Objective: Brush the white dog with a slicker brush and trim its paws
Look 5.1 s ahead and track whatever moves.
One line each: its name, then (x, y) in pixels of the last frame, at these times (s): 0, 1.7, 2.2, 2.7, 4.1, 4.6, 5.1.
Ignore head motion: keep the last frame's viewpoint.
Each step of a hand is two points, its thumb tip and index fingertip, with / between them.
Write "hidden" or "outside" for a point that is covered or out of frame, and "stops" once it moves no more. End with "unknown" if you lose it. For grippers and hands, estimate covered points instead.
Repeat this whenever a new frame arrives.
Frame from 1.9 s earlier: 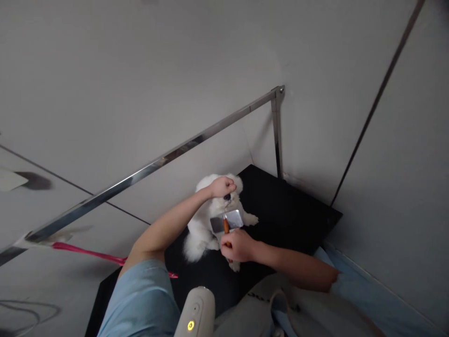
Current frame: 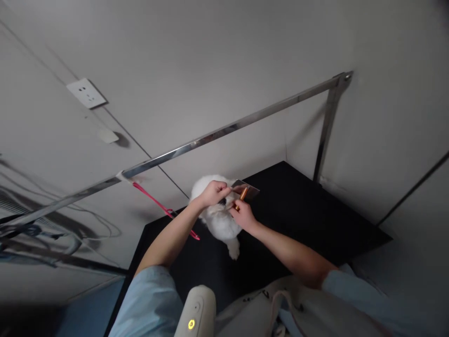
slicker brush with orange handle: (244, 192) (221, 224) (237, 219) (222, 225) (224, 239) (245, 225) (257, 239)
small fluffy white dog: (219, 213) hidden (222, 211) (222, 209) (232, 216) (231, 216) (229, 220)
right hand: (231, 211)/(231, 210) (240, 223)/(231, 218) (244, 222)/(239, 221) (238, 228)/(235, 227) (243, 245)/(240, 245) (254, 238)/(250, 236) (269, 242)/(266, 243)

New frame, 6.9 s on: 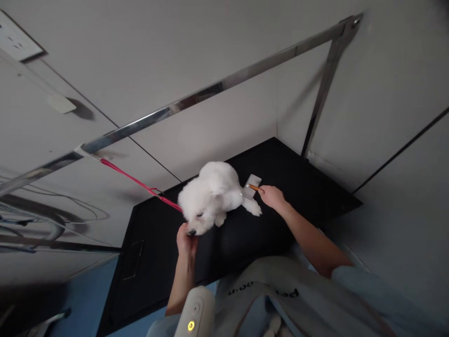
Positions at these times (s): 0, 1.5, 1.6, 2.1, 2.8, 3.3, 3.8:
slicker brush with orange handle: (253, 187) (226, 203) (232, 196) (235, 202) (229, 179) (270, 159) (281, 164)
small fluffy white dog: hidden (212, 184) (213, 180) (219, 178) (218, 179) (224, 178) (231, 180)
right hand: (257, 190)/(255, 193) (239, 210)/(239, 214) (238, 208)/(238, 211) (237, 211)/(235, 215) (230, 198)/(231, 202) (247, 164)/(250, 169) (262, 169)/(262, 173)

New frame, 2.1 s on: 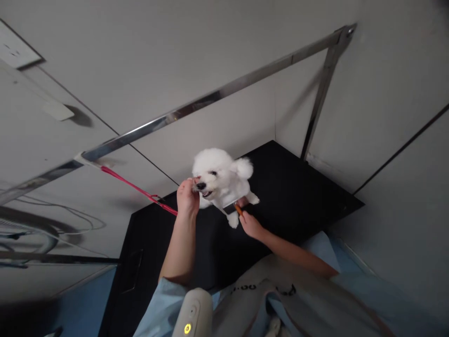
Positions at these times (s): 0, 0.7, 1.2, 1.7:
slicker brush with orange handle: (237, 206) (231, 184) (272, 163) (282, 167)
small fluffy white dog: (222, 183) (222, 184) (227, 183) (234, 184)
left hand: (192, 176)/(194, 183) (224, 158)/(217, 162) (250, 154)/(243, 159) (267, 165)/(262, 165)
right hand: (239, 216)/(238, 219) (232, 202)/(233, 207) (249, 168)/(252, 172) (263, 173)/(264, 176)

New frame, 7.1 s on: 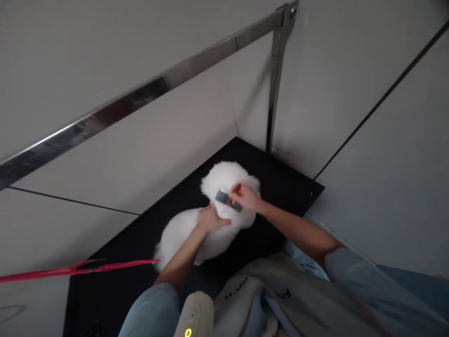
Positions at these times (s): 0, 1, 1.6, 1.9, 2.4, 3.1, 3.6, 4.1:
slicker brush with orange handle: (229, 198) (235, 203) (232, 221) (221, 240) (242, 215) (222, 224) (237, 198) (234, 218)
small fluffy white dog: (213, 225) (210, 222) (212, 212) (214, 216) (216, 212) (218, 199) stops
left hand: (230, 221)/(218, 208) (231, 223)/(207, 207) (214, 214)/(212, 208) (214, 204)/(211, 210) (224, 225)/(220, 215) (213, 198)/(214, 198) (212, 192)/(213, 198) (213, 192)/(214, 196)
right hand: (231, 192)/(232, 193) (237, 193)/(240, 196) (239, 207)/(242, 206) (233, 228)/(235, 226) (248, 217)/(250, 215) (232, 227)/(231, 225) (243, 202)/(246, 201) (244, 211)/(244, 216)

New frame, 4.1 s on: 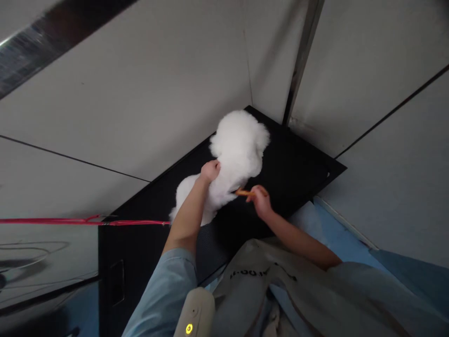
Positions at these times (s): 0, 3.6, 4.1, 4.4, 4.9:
slicker brush with orange handle: (239, 192) (251, 191) (219, 232) (222, 216) (262, 213)
small fluffy white dog: (226, 172) hidden hidden (231, 182) (232, 186)
right hand: (250, 186)/(250, 191) (257, 194)/(257, 200) (223, 230)/(229, 230) (230, 218)/(233, 218) (273, 212)/(276, 219)

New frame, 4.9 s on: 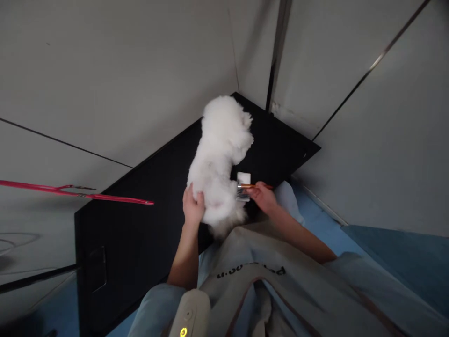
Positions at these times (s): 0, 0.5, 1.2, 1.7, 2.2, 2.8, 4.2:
slicker brush with orange handle: (245, 186) (258, 183) (246, 188) (248, 174) (261, 165) (247, 212) (290, 184)
left hand: (202, 192)/(196, 183) (230, 217)/(232, 209) unknown
right hand: (254, 184)/(258, 191) (263, 183)/(266, 189) (248, 173)/(251, 177) (247, 163)/(250, 169) (260, 162)/(261, 169) (265, 202)/(265, 205) (296, 191)/(298, 193)

